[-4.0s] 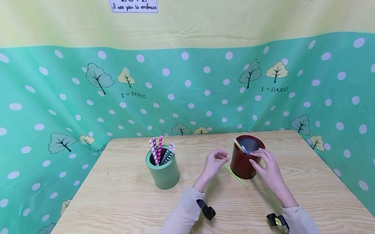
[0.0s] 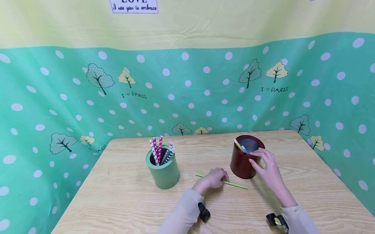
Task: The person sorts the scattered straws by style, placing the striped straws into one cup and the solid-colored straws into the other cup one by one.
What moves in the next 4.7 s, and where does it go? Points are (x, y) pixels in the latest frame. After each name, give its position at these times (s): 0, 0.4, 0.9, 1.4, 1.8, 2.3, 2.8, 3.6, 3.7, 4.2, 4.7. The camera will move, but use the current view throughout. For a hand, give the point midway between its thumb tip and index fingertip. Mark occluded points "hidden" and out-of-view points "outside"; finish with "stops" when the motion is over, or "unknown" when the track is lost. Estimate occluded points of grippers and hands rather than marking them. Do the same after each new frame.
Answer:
solid green straw: (221, 181) (222, 179) (222, 176) (223, 171) (228, 166) (234, 151) (232, 144) (240, 147) (241, 147) (243, 148) (249, 150)
left hand: (222, 185) (223, 183) (223, 178) (227, 173) (231, 164) (231, 152) (230, 145) (237, 147) (238, 147) (240, 148) (232, 152)

